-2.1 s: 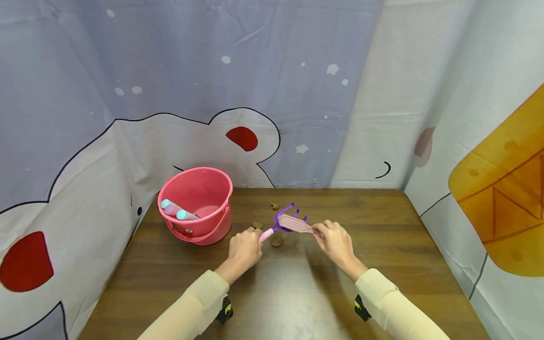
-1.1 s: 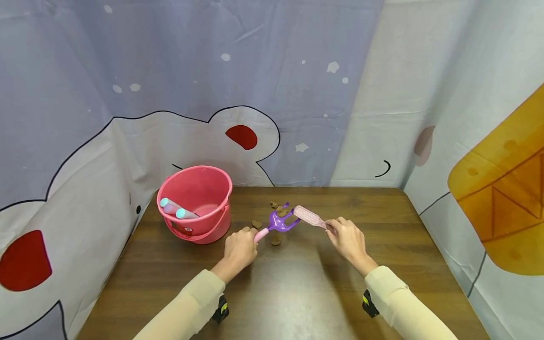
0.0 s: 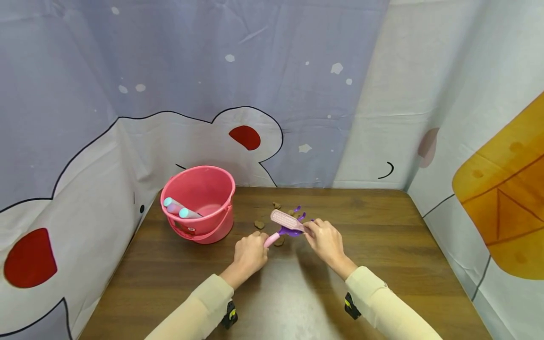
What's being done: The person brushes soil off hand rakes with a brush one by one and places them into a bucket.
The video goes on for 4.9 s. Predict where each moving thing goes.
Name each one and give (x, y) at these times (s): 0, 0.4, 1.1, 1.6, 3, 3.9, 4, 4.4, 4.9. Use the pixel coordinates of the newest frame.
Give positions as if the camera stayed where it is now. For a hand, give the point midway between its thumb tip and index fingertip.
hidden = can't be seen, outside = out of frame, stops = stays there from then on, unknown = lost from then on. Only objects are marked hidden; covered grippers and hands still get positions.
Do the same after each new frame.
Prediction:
purple hand rake with pink handle: (280, 233) (274, 232) (272, 232) (275, 233) (268, 226) (276, 231) (276, 231) (272, 229) (271, 228)
pink brush with white bristles: (296, 225) (305, 219) (316, 215) (310, 211) (307, 225) (300, 219) (301, 220) (306, 221) (314, 223)
left hand: (266, 244) (261, 243) (259, 245) (262, 245) (257, 238) (265, 241) (264, 241) (262, 240) (260, 239)
right hand: (305, 228) (314, 224) (323, 221) (317, 218) (315, 232) (309, 225) (310, 226) (315, 226) (323, 229)

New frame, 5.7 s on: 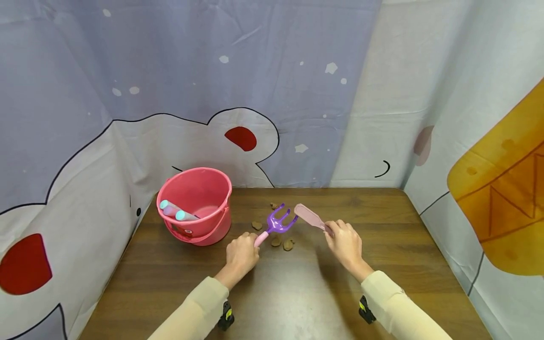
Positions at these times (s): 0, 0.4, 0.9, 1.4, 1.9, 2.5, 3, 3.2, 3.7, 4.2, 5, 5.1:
purple hand rake with pink handle: (269, 231) (276, 232) (281, 232) (279, 232) (278, 233) (280, 234) (279, 231) (280, 230) (283, 227) stops
pink brush with white bristles: (316, 221) (297, 225) (300, 228) (307, 222) (316, 213) (326, 208) (326, 208) (326, 208) (319, 210) (305, 215) (301, 220) (302, 219)
left hand: (258, 243) (265, 242) (269, 244) (267, 245) (266, 245) (270, 244) (273, 245) (275, 245) (280, 241) stops
right hand: (324, 228) (306, 231) (308, 233) (315, 228) (324, 220) (333, 217) (333, 217) (333, 217) (327, 218) (313, 223) stops

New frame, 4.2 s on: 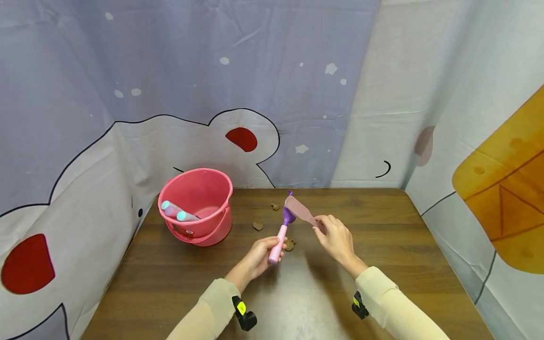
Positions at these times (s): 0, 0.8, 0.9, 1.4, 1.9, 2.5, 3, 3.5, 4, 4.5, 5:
pink brush with white bristles: (306, 215) (302, 220) (303, 219) (309, 215) (317, 210) (315, 210) (303, 222) (303, 221) (309, 217) (314, 213) (321, 212)
right hand: (313, 223) (309, 227) (310, 226) (315, 223) (322, 219) (322, 220) (311, 229) (310, 228) (316, 225) (320, 221) (327, 221)

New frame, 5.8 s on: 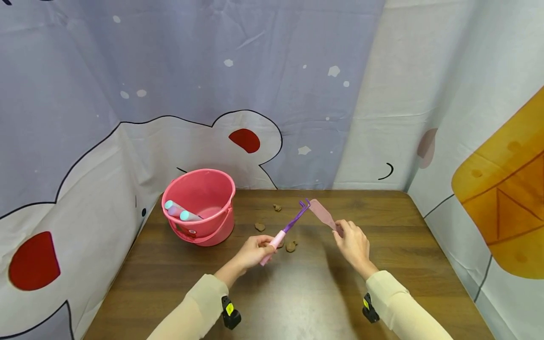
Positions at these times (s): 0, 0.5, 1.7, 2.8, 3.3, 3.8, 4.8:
purple hand rake with pink handle: (284, 230) (282, 223) (260, 198) (219, 183) (203, 182) (197, 187) (205, 204)
left hand: (276, 244) (270, 234) (244, 203) (204, 189) (189, 190) (181, 195) (195, 203)

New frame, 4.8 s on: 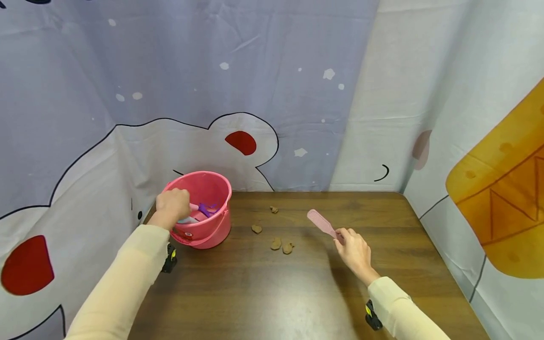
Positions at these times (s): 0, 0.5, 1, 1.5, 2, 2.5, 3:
purple hand rake with pink handle: (199, 207) (195, 217) (186, 214) stops
pink brush with white bristles: (326, 227) (326, 228) (326, 231) (330, 233) (336, 233) (340, 236) (340, 236)
left hand: (191, 206) (190, 207) (196, 200) (209, 203) (220, 206) (232, 211) (244, 211)
right hand: (334, 236) (334, 237) (337, 238) (340, 239) (342, 240) (344, 244) (344, 246)

